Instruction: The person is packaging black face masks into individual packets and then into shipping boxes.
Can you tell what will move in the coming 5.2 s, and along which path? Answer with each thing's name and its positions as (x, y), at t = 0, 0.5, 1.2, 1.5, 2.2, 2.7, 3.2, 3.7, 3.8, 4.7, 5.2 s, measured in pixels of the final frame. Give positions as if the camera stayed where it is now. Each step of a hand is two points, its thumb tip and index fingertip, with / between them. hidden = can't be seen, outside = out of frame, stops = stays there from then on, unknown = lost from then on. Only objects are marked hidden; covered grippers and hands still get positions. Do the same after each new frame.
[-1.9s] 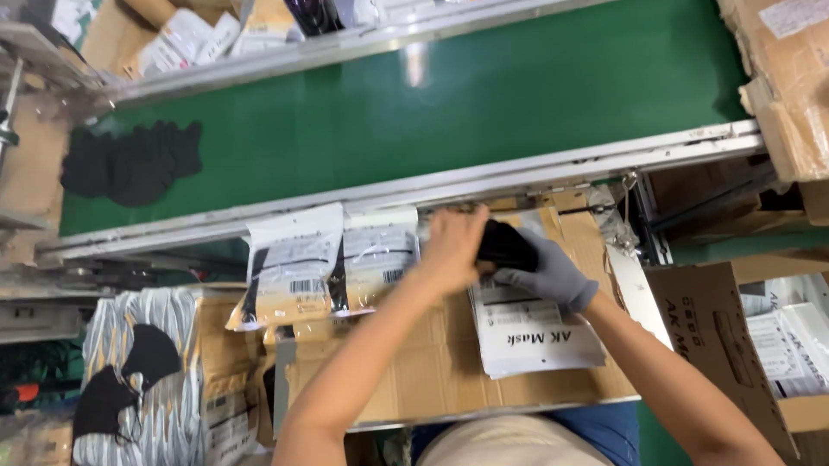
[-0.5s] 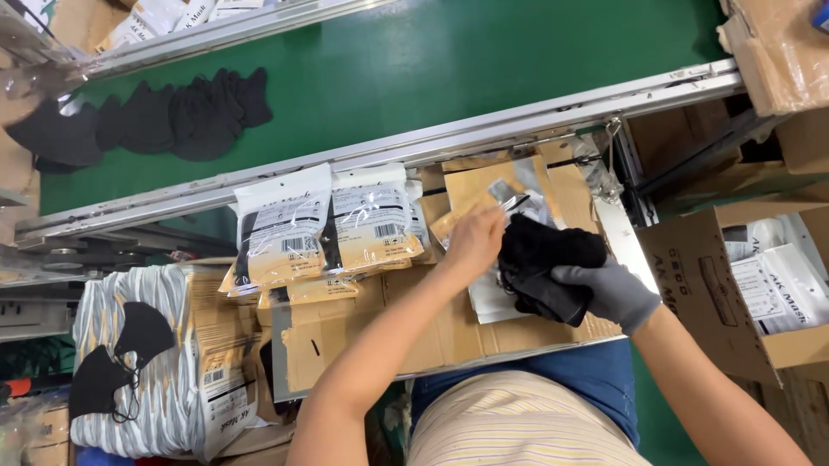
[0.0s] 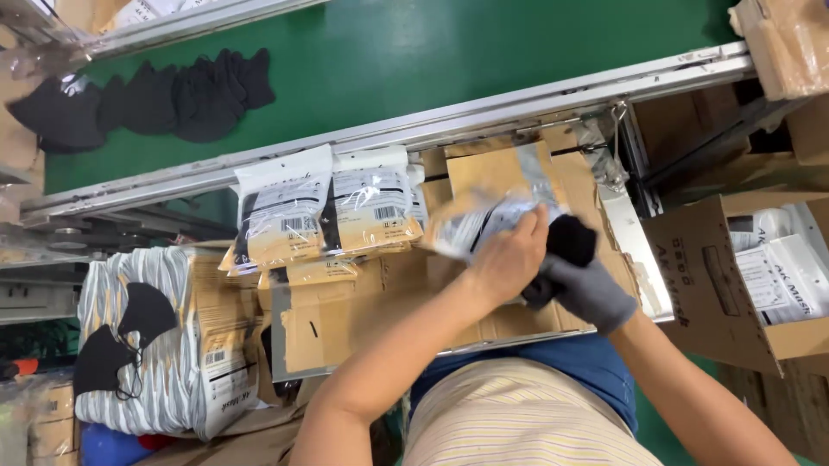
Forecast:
AK Mask packet: (486, 228) (511, 347) (359, 184) (370, 195) hidden hidden hidden hidden hidden hidden hidden
AK Mask cardboard box: (745, 278) (745, 278) (745, 278) (745, 278) (745, 278) (727, 274) (754, 269) (785, 275) (743, 284) (748, 271) (747, 264)
orange tape dispenser with tape roll: hidden hidden hidden hidden outside outside outside outside outside (799, 297) (799, 290)
left hand: (535, 247)/(541, 209) (558, 319)/(551, 309) (337, 153)/(322, 137) (337, 202)/(309, 174) (771, 289)/(773, 209) (731, 316)/(735, 246) (705, 257)/(686, 179) (708, 230)/(699, 202) (706, 231)/(696, 204) (705, 225)/(701, 208) (741, 233)/(727, 245)
right hand: (550, 264)/(542, 235) (518, 362)/(507, 328) (469, 216)/(471, 212) (461, 225)/(464, 213) (774, 355)/(776, 345) (807, 261)/(781, 266) (753, 247)/(773, 255) (821, 225)/outside outside outside/(822, 296) (821, 296)/(806, 274)

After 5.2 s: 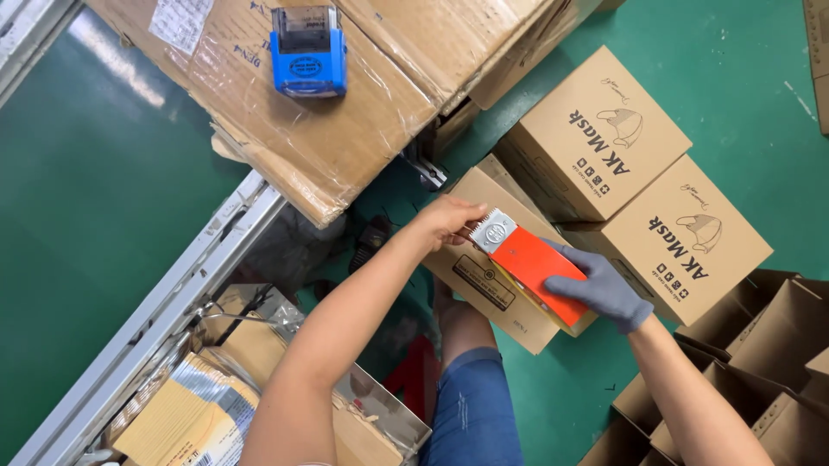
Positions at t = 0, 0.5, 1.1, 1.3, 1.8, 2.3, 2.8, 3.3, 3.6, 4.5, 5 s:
AK Mask cardboard box: (499, 263) (499, 263) (519, 253) (521, 254) (507, 244) (493, 243) (510, 258) (498, 256) stops
orange tape dispenser with tape roll: (538, 269) (527, 267) (538, 264) (572, 295) (634, 365) (608, 337) outside hidden hidden hidden hidden
stack of black masks: (48, 287) (48, 287) (48, 287) (48, 287) (48, 287) (48, 287) (48, 287) (48, 287) (48, 287) outside outside
left hand: (485, 206)/(485, 219) (416, 183)/(410, 189) (474, 207)/(457, 189) (466, 205)/(452, 184) (550, 332)/(567, 283) (528, 330)/(539, 312) (546, 384)/(555, 364) outside (60, 348)/outside outside outside
right hand: (547, 284)/(537, 245) (537, 284)/(531, 247) (532, 265)/(524, 227) (583, 307)/(559, 260) (654, 387)/(627, 334) (573, 328)/(588, 299) (484, 78)/outside (242, 159)/(255, 107) (125, 157)/(195, 82) outside outside

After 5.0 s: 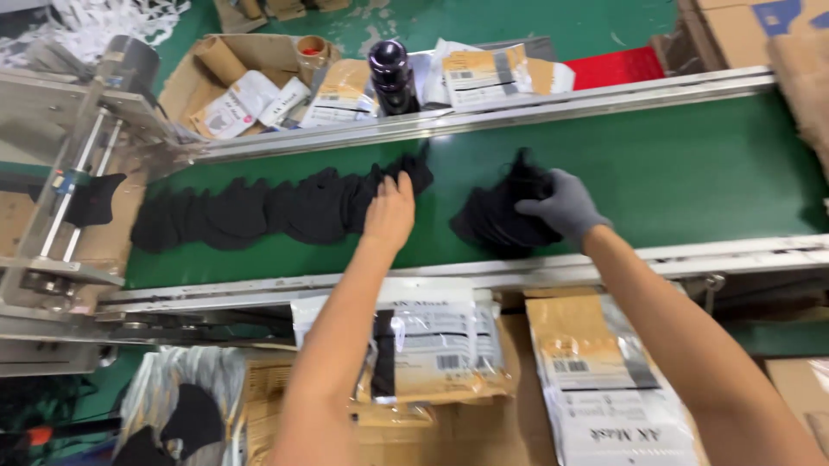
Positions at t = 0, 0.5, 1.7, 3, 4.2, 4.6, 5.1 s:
stack of black masks: (508, 214) (626, 290) (597, 350) (673, 427) hidden hidden hidden
AK Mask packet: (602, 375) (602, 375) (602, 375) (589, 357) (519, 445) (442, 332) hidden
left hand: (410, 201)/(406, 176) (619, 339)/(550, 252) (574, 381)/(578, 284) (634, 383)/(639, 372) (503, 378)/(502, 370) (360, 322)/(318, 292) (675, 397)/(687, 357)
right hand: (517, 210)/(534, 189) (621, 333)/(643, 277) (584, 373)/(569, 311) (653, 405)/(640, 372) (551, 410)/(547, 400) (448, 406)/(422, 347) outside/(789, 452)

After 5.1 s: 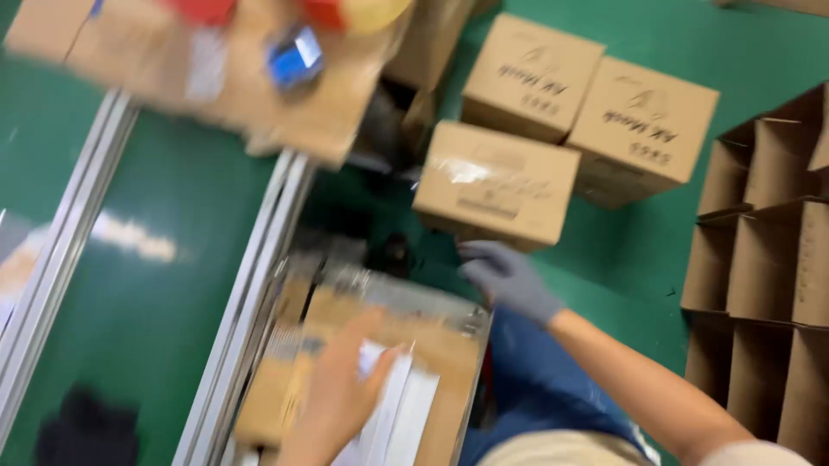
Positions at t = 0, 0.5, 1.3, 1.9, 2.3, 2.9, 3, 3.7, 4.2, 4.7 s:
AK Mask cardboard box: (496, 185) (487, 198) (505, 56) (559, 29) (559, 29) hidden hidden hidden hidden hidden
AK Mask cardboard box: hidden hidden outside (758, 207) (609, 177) (506, 173) (468, 219) stops
stack of black masks: (84, 434) (84, 434) (84, 434) (84, 434) (84, 434) (84, 434) (84, 434) (86, 290) (130, 384) outside
left hand: (385, 349)/(363, 312) (445, 160)/(417, 159) (443, 98)/(418, 100) (464, 201)/(431, 172) (410, 341)/(353, 304) outside outside outside (175, 387)/(127, 379) (212, 462)/(160, 439)
right hand: (475, 275)/(472, 253) (539, 228)/(521, 225) outside outside (656, 129)/(650, 117) (478, 112)/(490, 109) (399, 144)/(414, 139) (182, 191)/(180, 170) (184, 337)/(163, 296) (265, 462)/(193, 404)

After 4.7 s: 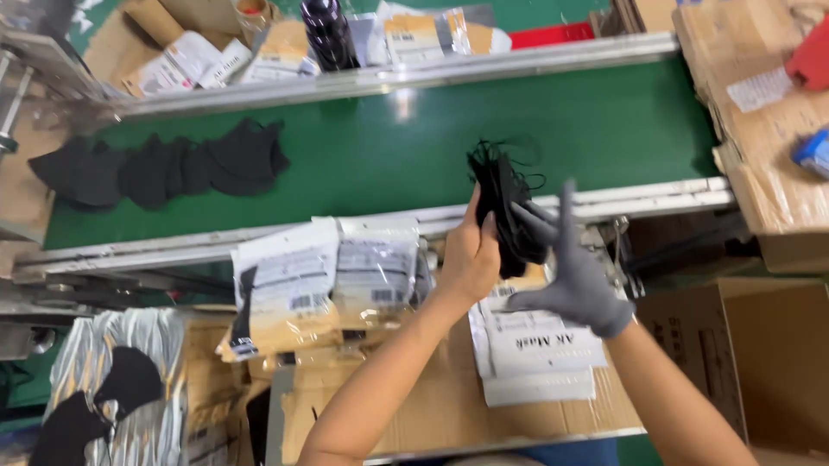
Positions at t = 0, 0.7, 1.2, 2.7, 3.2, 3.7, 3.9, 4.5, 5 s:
stack of black masks: (508, 214) (530, 278) (541, 292) (566, 411) hidden hidden hidden hidden hidden
AK Mask packet: (534, 317) (534, 317) (518, 313) (508, 440) (525, 403) (537, 351) (505, 328) (578, 368) (641, 367)
left hand: (505, 221)/(491, 178) (506, 308)/(505, 225) (519, 359)/(518, 332) (553, 392)/(554, 362) (541, 365)/(541, 360) (493, 306)/(481, 314) (443, 280)/(441, 288) (505, 383)/(479, 330) (636, 414)/(623, 354)
right hand: (513, 260)/(550, 190) (515, 308)/(518, 246) (533, 309)/(533, 268) (540, 440)/(529, 409) (560, 381)/(563, 347) (580, 356)/(571, 321) (531, 333)/(522, 298) (574, 380)/(564, 357) (675, 384)/(687, 370)

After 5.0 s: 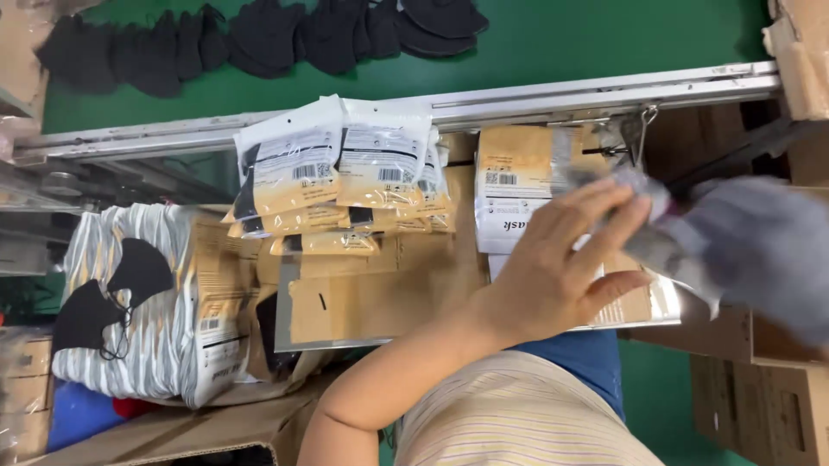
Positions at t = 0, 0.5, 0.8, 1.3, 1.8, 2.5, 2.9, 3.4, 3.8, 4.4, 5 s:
AK Mask cardboard box: (758, 291) (758, 291) (758, 291) (758, 291) (758, 291) (758, 291) (758, 291) (828, 296) outside (746, 255) hidden
AK Mask packet: (654, 239) (509, 266) (520, 268) (523, 129) (402, 151) (545, 154) outside (683, 317) (727, 301) hidden hidden
bunch of filled mask packets: (288, 162) (288, 162) (288, 162) (288, 162) (308, 173) (532, 55) outside (683, 271) (707, 271) hidden hidden
stack of black masks: (440, 26) (440, 26) (440, 26) (440, 26) (440, 26) (440, 26) (440, 26) (440, 26) (440, 26) (440, 26) outside
left hand: (645, 275)/(640, 206) (450, 221)/(448, 230) (477, 221)/(466, 234) (253, 137)/(199, 125) (310, 171)/(268, 161) (476, 136)/(376, 27) outside (738, 220)/(723, 207) (750, 224)/(725, 195) (533, 66)/(513, 16) (314, 5)/outside
right hand: (685, 275)/(700, 259) (586, 304)/(597, 301) (553, 278)/(557, 234) (542, 131)/(528, 132) (411, 162)/(408, 160) (560, 186)/(565, 149) outside (699, 310)/(702, 326) (750, 285)/(759, 292) (617, 10)/(661, 11) outside

